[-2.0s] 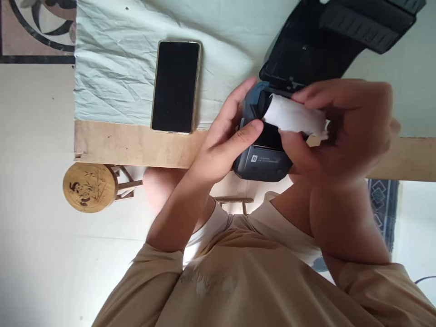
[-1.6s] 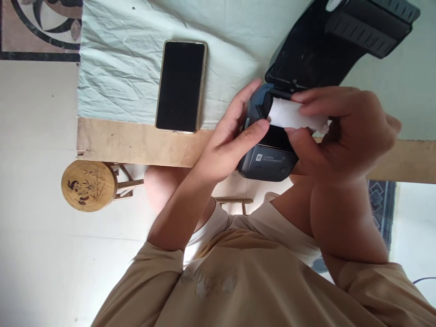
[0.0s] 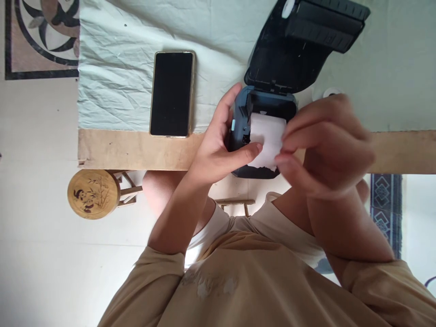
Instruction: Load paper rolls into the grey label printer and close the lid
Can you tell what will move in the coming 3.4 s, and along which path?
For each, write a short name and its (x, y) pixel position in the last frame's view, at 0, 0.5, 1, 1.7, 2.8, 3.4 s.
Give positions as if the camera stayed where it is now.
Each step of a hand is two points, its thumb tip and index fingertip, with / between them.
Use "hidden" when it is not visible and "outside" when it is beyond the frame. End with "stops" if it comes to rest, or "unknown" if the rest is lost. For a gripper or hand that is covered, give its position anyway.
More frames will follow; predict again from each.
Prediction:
paper roll with wide black core: (267, 134) (266, 137) (268, 141) (266, 157) (260, 166) (268, 164)
left hand: (258, 162)/(243, 85) (257, 167)/(242, 84) (257, 163)/(248, 86) (255, 179)/(239, 84) (245, 156)/(241, 97) (226, 126)/(243, 76)
right hand: (271, 156)/(282, 155) (276, 147)/(291, 127) unknown

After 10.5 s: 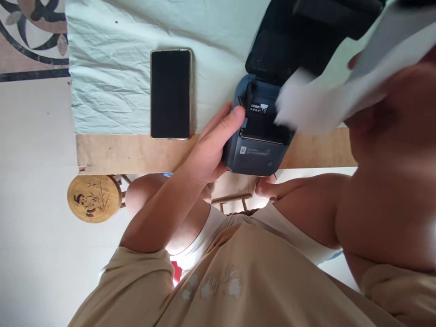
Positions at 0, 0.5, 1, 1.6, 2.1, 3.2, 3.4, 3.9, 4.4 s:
grey label printer: (262, 120) (260, 118) (261, 117) (262, 119) (261, 120) (252, 119) (250, 121) (249, 116) (250, 115)
paper roll with wide black core: hidden (412, 49) (372, 77) stops
paper roll with narrow core: hidden (332, 95) (332, 95) (320, 101) (315, 98) (275, 103) (266, 104) (257, 123) (255, 127)
left hand: (241, 102)/(262, 109) (236, 96)/(266, 113) (232, 100)/(265, 110) (219, 103)/(261, 109) (221, 103)/(259, 106) (235, 101)/(249, 107) (238, 101)/(247, 107) (241, 113)/(241, 105) (250, 124)/(242, 101)

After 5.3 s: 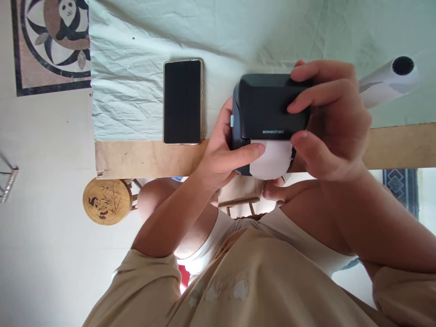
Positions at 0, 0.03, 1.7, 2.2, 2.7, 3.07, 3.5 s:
grey label printer: (268, 120) (269, 120) (271, 121) (273, 127) (276, 127) (276, 130) (263, 120)
paper roll with narrow core: (270, 158) (271, 158) (273, 157) (267, 162) (280, 133) (281, 138) (397, 64)
left hand: (273, 136)/(252, 97) (270, 133)/(251, 97) (230, 107)/(256, 111) (238, 106)/(256, 121) (262, 114)/(275, 107) (271, 118)/(277, 115) (234, 106)/(256, 109)
right hand: (293, 135)/(287, 111) (293, 132)/(288, 105) (282, 132)/(287, 76) (285, 161)/(311, 80) (327, 92)/(320, 104) (279, 141)/(286, 122) (392, 61)/(353, 65)

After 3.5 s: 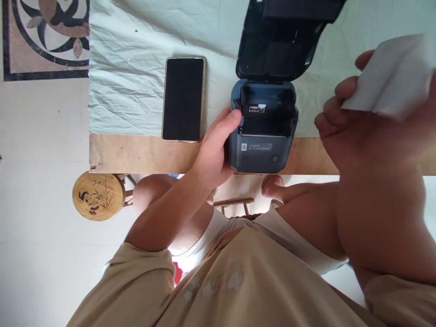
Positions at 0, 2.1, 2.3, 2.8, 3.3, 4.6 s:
grey label printer: (264, 122) (270, 127) (268, 129) (270, 131) (272, 131) (270, 127)
paper roll with wide black core: hidden (313, 118) (289, 114) (290, 116) (278, 126) (271, 139)
left hand: (236, 107)/(257, 111) (255, 115)/(268, 114) (261, 120)/(268, 114) (257, 119)/(268, 114) (261, 117)/(267, 119) (267, 147)/(259, 114)
right hand: (386, 75)/(351, 75) (288, 131)/(294, 102) (283, 125)/(298, 97) (290, 127)/(290, 115) (275, 130)/(282, 134) unknown

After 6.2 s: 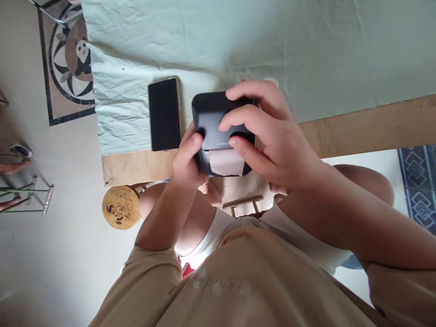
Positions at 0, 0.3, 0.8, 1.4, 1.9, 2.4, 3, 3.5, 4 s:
grey label printer: (223, 132) (228, 131) (220, 129) (225, 130) (224, 132) (223, 127) (219, 124) (217, 125) (223, 129)
paper roll with wide black core: (226, 162) (230, 160) (222, 158) (229, 130) (275, 104) hidden hidden (297, 64) (297, 64)
paper roll with narrow core: (271, 84) (271, 84) (271, 84) (271, 84) (271, 84) (271, 84) (271, 84) (270, 98) (253, 104)
left hand: (195, 125)/(216, 121) (188, 113)/(221, 116) (179, 114)/(211, 119) (204, 125)/(220, 119) (209, 127)/(222, 119) (202, 124)/(217, 119) (193, 120)/(215, 112) (191, 122)/(207, 120) (209, 126)/(218, 116)
right hand: (239, 137)/(222, 132) (250, 134)/(239, 116) (228, 139)/(226, 108) (239, 115)/(244, 116) (255, 140)/(253, 111) unknown

